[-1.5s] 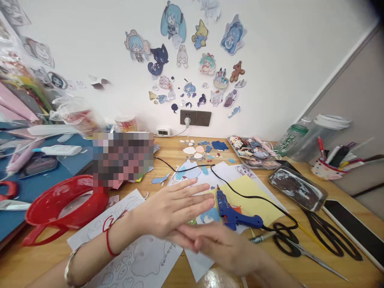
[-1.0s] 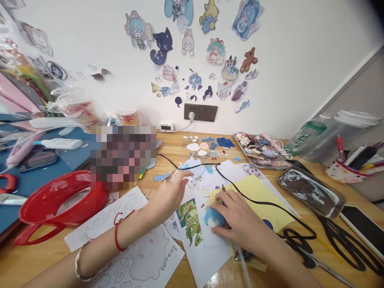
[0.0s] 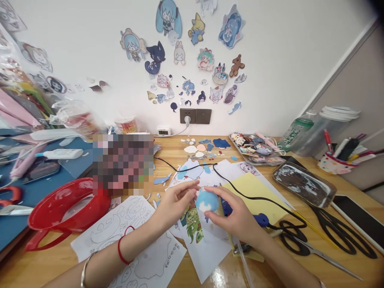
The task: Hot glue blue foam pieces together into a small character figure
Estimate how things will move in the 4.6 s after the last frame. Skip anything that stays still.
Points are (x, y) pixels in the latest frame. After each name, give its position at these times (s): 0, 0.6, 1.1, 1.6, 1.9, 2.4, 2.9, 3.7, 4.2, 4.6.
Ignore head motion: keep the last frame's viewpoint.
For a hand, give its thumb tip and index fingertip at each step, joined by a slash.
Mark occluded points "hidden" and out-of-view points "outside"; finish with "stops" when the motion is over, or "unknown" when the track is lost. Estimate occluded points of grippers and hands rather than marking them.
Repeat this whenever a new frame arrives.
light blue and white foam character head: (207, 202) (212, 202) (219, 204) (219, 200) (217, 200) (216, 200) (215, 202) (210, 209) (209, 209) (206, 215)
left hand: (198, 188)/(200, 182) (206, 219)/(210, 212) (188, 186)/(187, 201) (193, 182)/(202, 182) (205, 203)/(206, 205) (195, 189)/(199, 199) (194, 196)/(195, 205) (202, 199)/(200, 209) (171, 166)/(165, 185) (194, 206)/(199, 189)
right hand: (209, 212)/(204, 190) (212, 209)/(212, 190) (216, 214)/(221, 196) (216, 209)/(219, 187) (214, 209)/(217, 187) (214, 209)/(216, 188) (212, 210)/(215, 190) (209, 218)/(207, 197) (208, 219)/(205, 199) (203, 226)/(197, 205)

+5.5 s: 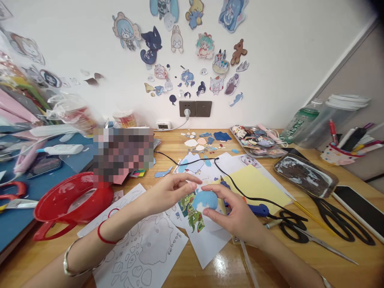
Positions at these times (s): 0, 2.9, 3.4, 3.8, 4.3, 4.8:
light blue and white foam character head: (206, 202) hidden (205, 195) (205, 197) (203, 197) (197, 188)
blue hot glue gun: (231, 206) (231, 206) (231, 206) (230, 203) (234, 198) (253, 162)
right hand: (207, 211)/(202, 191) (216, 166)/(213, 175) (226, 195)/(217, 195) (253, 218)/(233, 194) (251, 205)/(240, 197) (253, 168)/(256, 166)

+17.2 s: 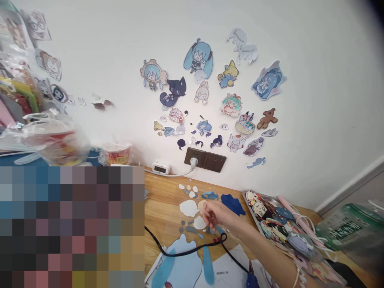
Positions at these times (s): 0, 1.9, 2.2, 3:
tiny brown foam piece: hidden (239, 287) outside hidden
right hand: (206, 211)/(209, 216) outside outside outside

